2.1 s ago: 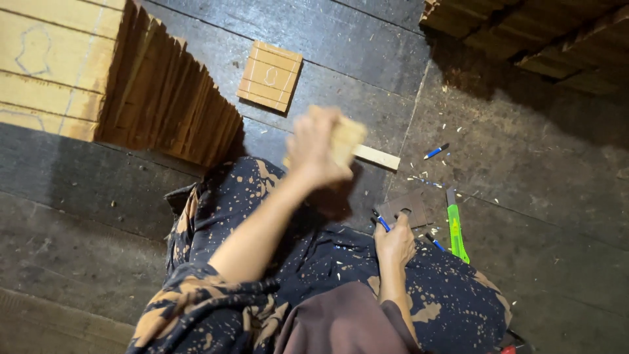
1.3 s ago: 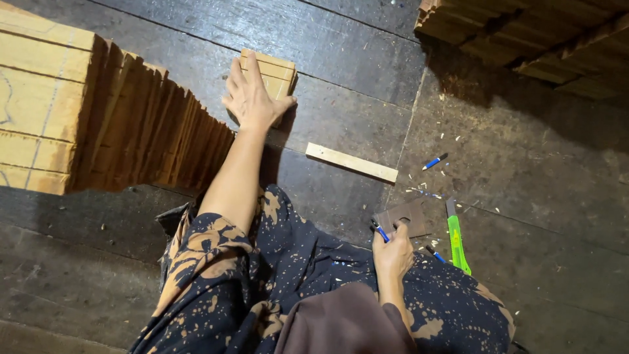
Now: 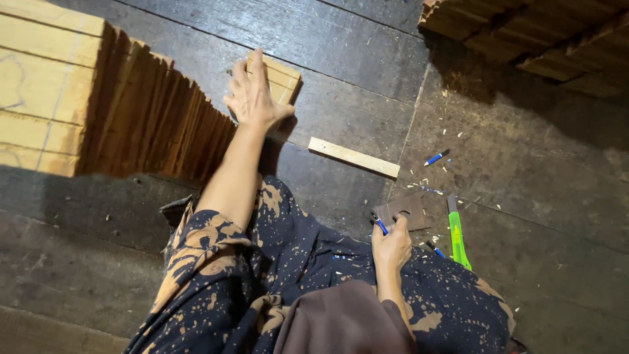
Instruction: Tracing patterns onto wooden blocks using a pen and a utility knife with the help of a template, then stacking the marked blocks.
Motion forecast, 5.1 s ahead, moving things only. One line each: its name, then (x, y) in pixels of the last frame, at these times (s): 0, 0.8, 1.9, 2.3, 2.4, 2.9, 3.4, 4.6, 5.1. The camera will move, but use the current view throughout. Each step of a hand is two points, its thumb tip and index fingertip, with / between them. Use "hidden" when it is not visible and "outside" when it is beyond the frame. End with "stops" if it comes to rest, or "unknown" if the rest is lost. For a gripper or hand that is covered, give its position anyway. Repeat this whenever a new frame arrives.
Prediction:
grooved wooden block: (270, 83) (246, 200) (169, 196) (139, 177) (141, 172) (135, 166) (126, 180) (140, 182) (140, 182)
small stack of grooved wooden blocks: (285, 96) (226, 269) (167, 218) hidden hidden hidden hidden hidden hidden
grooved wooden block: hidden hidden hidden hidden hidden hidden hidden outside (435, 139)
blue pen: (380, 225) (372, 216) (335, 241) (338, 236) (341, 235) (342, 234) (344, 240) outside (433, 194)
left hand: (289, 110)/(258, 48) (264, 239)/(224, 170) (191, 218)/(147, 176) (159, 204)/(116, 158) (158, 201)/(117, 155) (151, 194)/(113, 149) (166, 190)/(118, 166) (362, 184)/(359, 166) (362, 169)/(361, 166)
right hand: (380, 227)/(396, 216) (369, 219)/(386, 214) (332, 239)/(336, 219) (332, 240)/(334, 226) (334, 240)/(336, 227) (336, 237)/(338, 224) (331, 240)/(338, 227) outside (471, 177)/(445, 170)

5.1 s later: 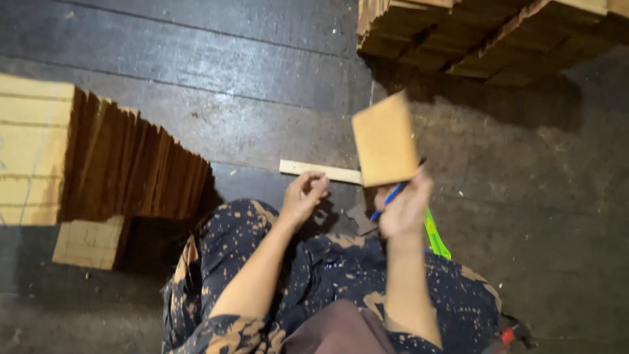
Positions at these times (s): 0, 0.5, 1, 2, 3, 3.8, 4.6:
grooved wooden block: (385, 140) (342, 204) (347, 208) (344, 194) (340, 204) stops
brown cut-out template: (364, 217) (364, 217) (364, 217) (364, 217) (382, 206) (393, 215) (335, 199)
blue pen: (395, 193) (360, 236) (348, 258) (386, 224) (402, 209) (413, 211) (355, 197)
left hand: (326, 180)/(325, 176) (336, 197)/(328, 174) (334, 197)/(326, 175) (337, 199)/(338, 194) (320, 233)/(333, 211) (326, 230)/(332, 201) (315, 199)/(313, 187)
right hand: (426, 170)/(402, 167) (357, 231)/(353, 221) (386, 228)/(361, 217) (384, 209)/(374, 210) (374, 212)/(405, 204) (397, 222)/(417, 212) (335, 208)/(353, 195)

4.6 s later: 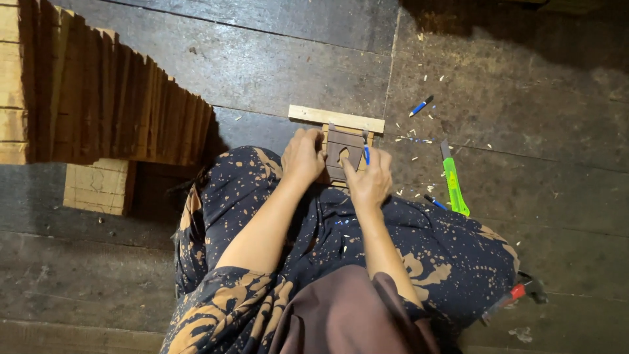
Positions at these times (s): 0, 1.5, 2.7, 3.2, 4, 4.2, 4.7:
brown cut-out template: (345, 154) (338, 156) (331, 154) (334, 156) (340, 149) (337, 155) (335, 158)
blue pen: (367, 152) (356, 165) (376, 158) (370, 210) (377, 161) (365, 205) (350, 204)
left hand: (323, 153)/(321, 140) (323, 160)/(318, 144) (334, 185)/(338, 141) (334, 183)/(338, 139) (337, 184)/(340, 140) (336, 183)/(339, 140) (338, 152)/(337, 145)
right hand: (344, 163)/(365, 150) (337, 185)/(357, 157) (369, 150)/(372, 148) (358, 197)/(358, 198) (365, 157)/(369, 155) (351, 197)/(354, 197) (342, 197)/(338, 192)

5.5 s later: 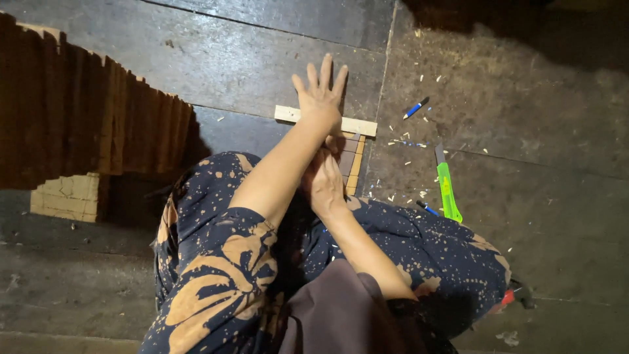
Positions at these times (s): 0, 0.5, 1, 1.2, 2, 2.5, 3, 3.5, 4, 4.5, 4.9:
brown cut-out template: (344, 159) (344, 160) (345, 159) (346, 159) (334, 159) (333, 160) (331, 159) (331, 161) (330, 160) (335, 159) (335, 157)
blue pen: hidden hidden hidden hidden (357, 149) (351, 137) (354, 124) (366, 119) (367, 159) (346, 184) (342, 186)
left hand: (330, 137)/(341, 65) (331, 130)/(344, 61) (333, 141)/(341, 63) (333, 134)/(342, 62) (334, 146)/(308, 79) stops
right hand: (305, 168)/(305, 147) (309, 187)/(307, 178) (314, 176)/(310, 165) (311, 166)/(313, 145) (345, 145)/(349, 139) (337, 137)/(338, 130) (342, 131)/(341, 122) (355, 127)/(353, 121) (352, 152)/(350, 152) (339, 175)/(336, 172) (333, 176)/(329, 175)

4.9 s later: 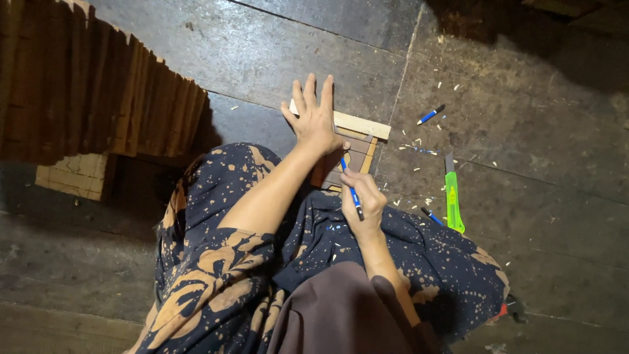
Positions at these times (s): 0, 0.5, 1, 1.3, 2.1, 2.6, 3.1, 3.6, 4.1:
blue pen: (352, 189) (360, 184) (361, 186) (367, 171) (347, 163) (351, 161) (352, 164) (350, 166) hidden
right hand: (344, 179)/(341, 177) (350, 176)/(348, 174) (350, 181)/(348, 179) (355, 175)/(354, 171) (342, 175)/(338, 167) (337, 164)/(337, 166) (336, 171)/(334, 176) (334, 174)/(332, 178) (352, 157)/(349, 159)

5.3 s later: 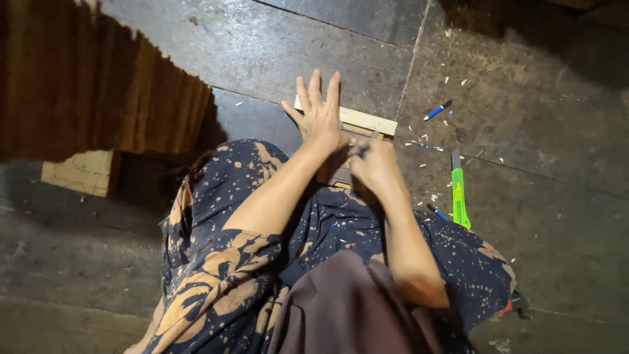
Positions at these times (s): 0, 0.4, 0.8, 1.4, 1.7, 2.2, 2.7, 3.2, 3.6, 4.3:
grooved wooden block: (350, 157) (355, 156) (359, 156) (358, 156) (358, 157) (357, 157) (354, 153) (352, 148) (230, 184) (102, 154)
brown cut-out template: (344, 162) (354, 156) (358, 156) (357, 156) (357, 157) (356, 157) (407, 177) (406, 175) (397, 180) (403, 183)
blue pen: (360, 149) (377, 205) (359, 211) (355, 217) (350, 213) (364, 207) (385, 192) (383, 188) (384, 190) (386, 194)
left hand: (338, 139)/(335, 76) (353, 145)/(332, 91) (347, 157)/(329, 95) (347, 157)/(331, 94) (347, 158)/(334, 94) (339, 156)/(328, 96) (353, 154)/(340, 124) (371, 174)/(356, 114) (240, 243)/(214, 154) (140, 178)/(65, 124)
right hand: (356, 161)/(357, 155) (367, 194)/(366, 192) (351, 198)/(348, 193) (346, 207)/(344, 197) (346, 203)/(343, 192) (362, 202)/(362, 183) (384, 196)/(397, 189) stops

